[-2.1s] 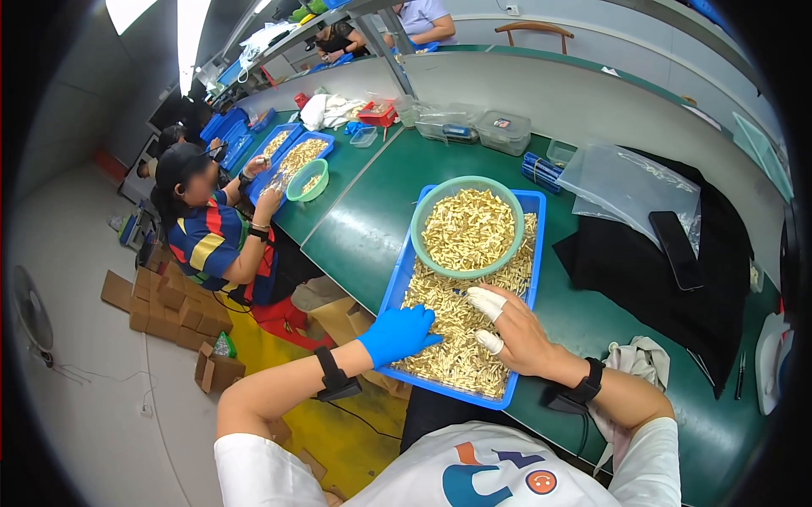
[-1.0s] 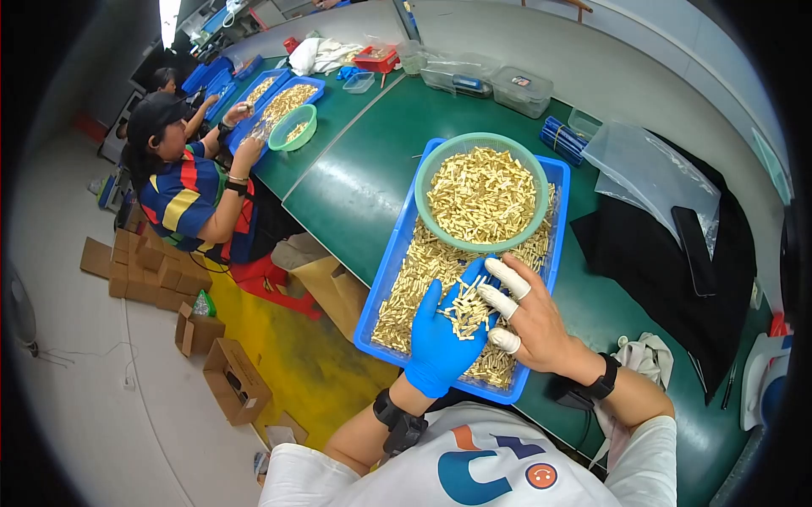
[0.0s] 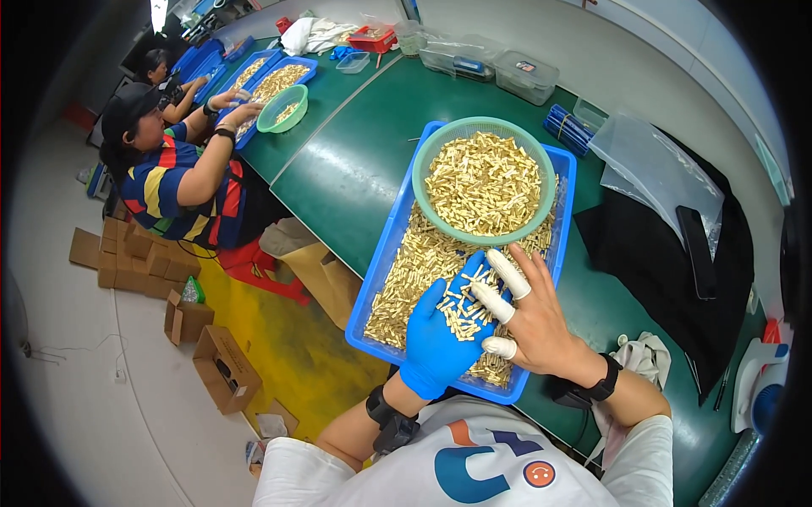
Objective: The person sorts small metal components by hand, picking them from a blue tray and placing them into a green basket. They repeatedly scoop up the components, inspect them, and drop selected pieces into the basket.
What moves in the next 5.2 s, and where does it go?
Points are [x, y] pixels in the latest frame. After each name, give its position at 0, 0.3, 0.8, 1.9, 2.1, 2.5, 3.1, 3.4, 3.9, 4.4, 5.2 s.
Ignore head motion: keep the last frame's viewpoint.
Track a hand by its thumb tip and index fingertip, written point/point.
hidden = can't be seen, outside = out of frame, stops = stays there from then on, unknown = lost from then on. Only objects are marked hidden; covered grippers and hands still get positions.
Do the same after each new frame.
handful of small brass components: [466, 309] [465, 307] hidden [419, 244] [445, 163] hidden hidden hidden hidden hidden hidden
handful of small brass components: hidden hidden hidden hidden hidden hidden hidden [435, 298] [466, 304] [469, 312] [464, 314]
right hand: [478, 347]/[476, 288] [481, 368]/[466, 330] [486, 342]/[491, 276] [493, 326]/[492, 276] [489, 325]/[489, 276] [488, 321]/[491, 271] [486, 323]/[490, 272] [489, 322]/[491, 273] [495, 326]/[492, 280] [473, 365]/[461, 310] [486, 348]/[486, 285]

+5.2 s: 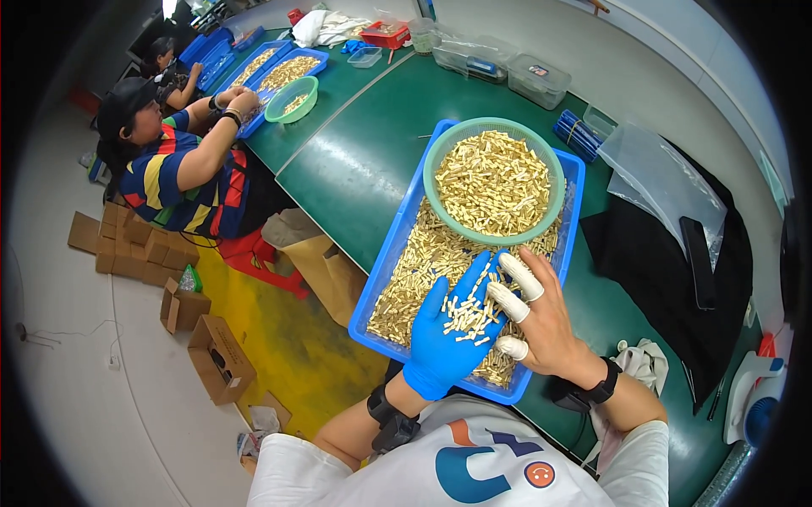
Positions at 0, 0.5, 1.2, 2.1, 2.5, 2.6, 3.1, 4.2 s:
right hand: [490, 348]/[492, 285] [486, 361]/[478, 312] [478, 368]/[464, 323] [505, 332]/[506, 278] [490, 339]/[490, 279] [499, 338]/[499, 276] [513, 332]/[506, 280] [503, 317]/[505, 271]

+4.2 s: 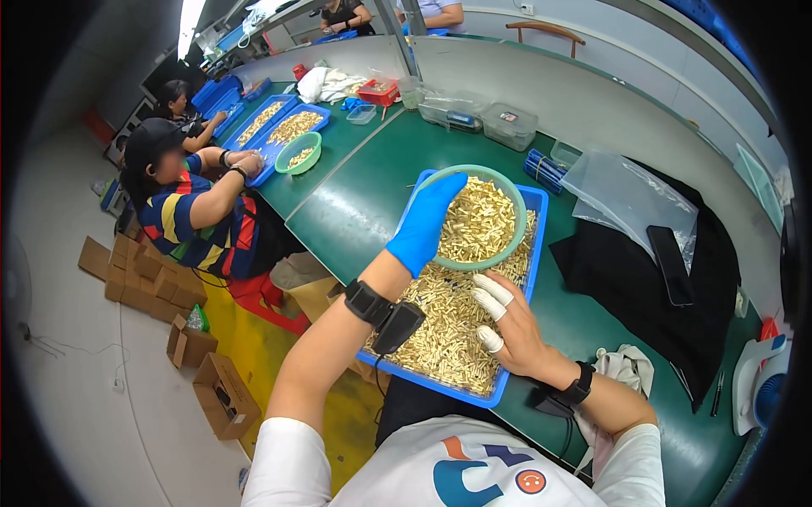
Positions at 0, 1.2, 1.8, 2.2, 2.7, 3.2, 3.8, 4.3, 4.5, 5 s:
handful of small brass components: hidden [440, 319] [453, 326] [457, 334] [453, 330] [455, 328] [455, 325] [453, 322] [450, 319] [440, 192]
left hand: [453, 180]/[460, 175] [441, 300]/[457, 307] [433, 295]/[468, 276] [444, 301]/[481, 287] [435, 299]/[470, 279] [432, 300]/[470, 280] [432, 295]/[472, 277] [427, 294]/[463, 271] [425, 293]/[461, 269] [425, 162]/[445, 158]
right hand: [479, 328]/[478, 289] [480, 328]/[477, 290] [467, 356]/[459, 315] [459, 369]/[451, 322] [464, 363]/[458, 318] [464, 360]/[460, 313] [471, 347]/[471, 295] [483, 337]/[479, 299] [484, 335]/[480, 297] [479, 333]/[477, 292]

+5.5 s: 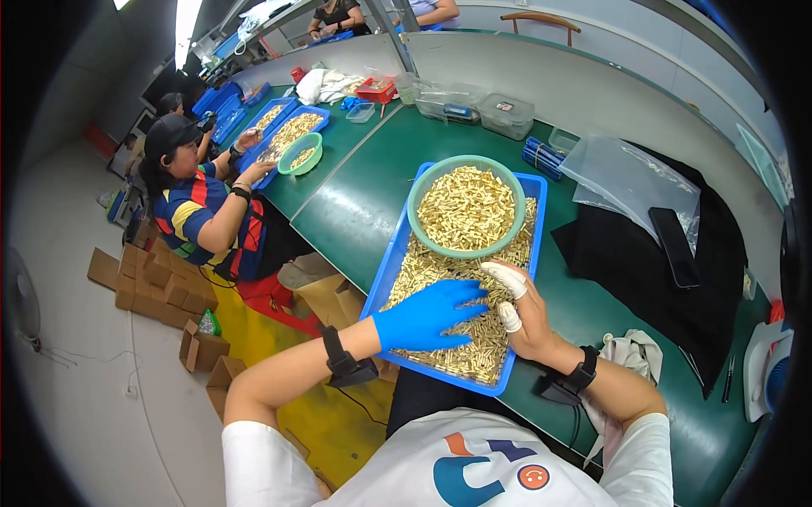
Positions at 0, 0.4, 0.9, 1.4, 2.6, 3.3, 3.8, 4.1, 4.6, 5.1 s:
handful of small brass components: hidden hidden [442, 295] [450, 312] [457, 321] stops
left hand: [470, 326]/[482, 300] [462, 358]/[474, 339] [453, 301]/[450, 303] [426, 290]/[454, 270] [434, 297]/[471, 278] unknown
right hand: [498, 307]/[491, 268] [492, 309]/[485, 274] [492, 309]/[485, 276] [481, 325]/[473, 294] [467, 345]/[469, 285] [466, 364]/[455, 318] [464, 353]/[459, 300] [468, 347]/[461, 294] [482, 329]/[470, 289] [464, 348]/[456, 308]

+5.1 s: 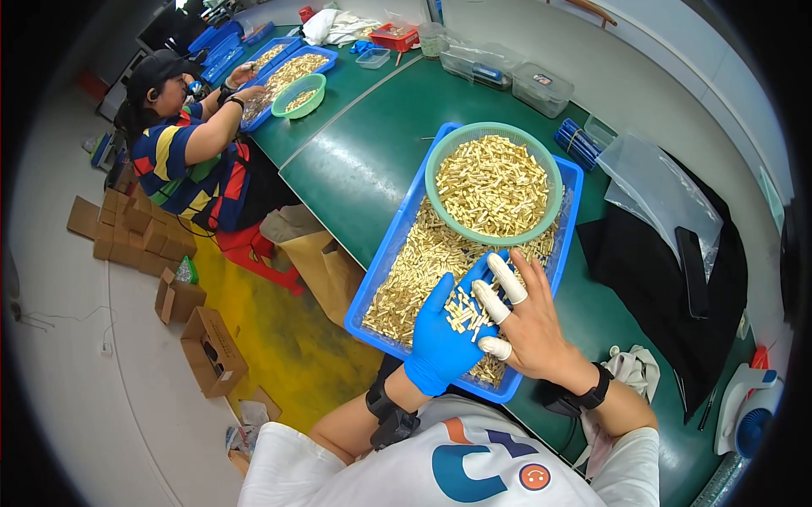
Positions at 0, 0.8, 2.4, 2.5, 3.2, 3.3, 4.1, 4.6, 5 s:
handful of small brass components: hidden hidden hidden hidden hidden hidden hidden [450, 301] [465, 311]
left hand: [442, 276]/[488, 257] [444, 273]/[490, 254] [442, 277]/[478, 253] [442, 276]/[477, 254] [466, 134]/[480, 128] [449, 221]/[458, 214] [421, 300]/[405, 284] [436, 274]/[464, 265] [431, 274]/[482, 262]
right hand: [476, 347]/[470, 297] [492, 344]/[484, 292] [501, 333]/[488, 290] [503, 331]/[490, 287] [506, 320]/[505, 270] [505, 321]/[503, 269] [495, 319]/[492, 284] [499, 318]/[496, 281] [476, 351]/[481, 291]

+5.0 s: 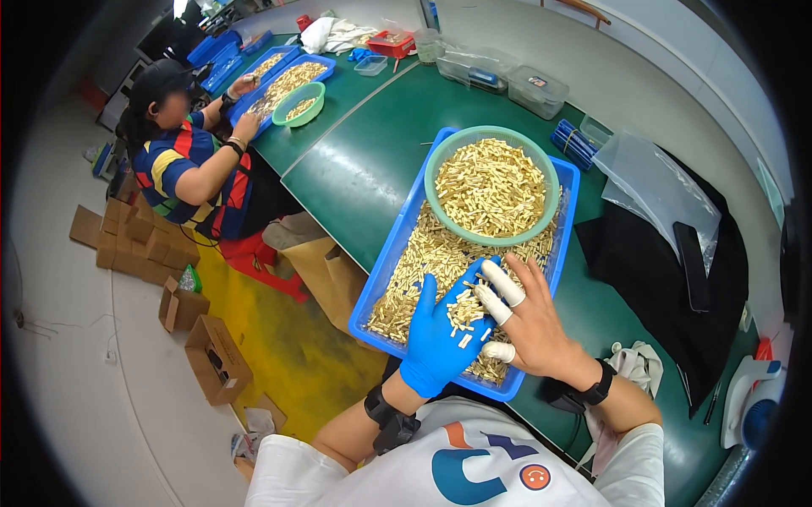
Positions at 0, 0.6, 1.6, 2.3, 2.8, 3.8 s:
handful of small brass components: [467, 312] [461, 320] [467, 314] [466, 312] [465, 312] [436, 232]
left hand: [432, 276]/[482, 263] [446, 277]/[494, 264] [435, 274]/[488, 262] [433, 273]/[486, 258] [431, 271]/[483, 257] [399, 192]/[445, 170]
right hand: [479, 351]/[481, 291] [468, 371]/[468, 307] [477, 353]/[479, 295] [476, 348]/[476, 292] [491, 331]/[486, 285] [512, 297]/[507, 264]

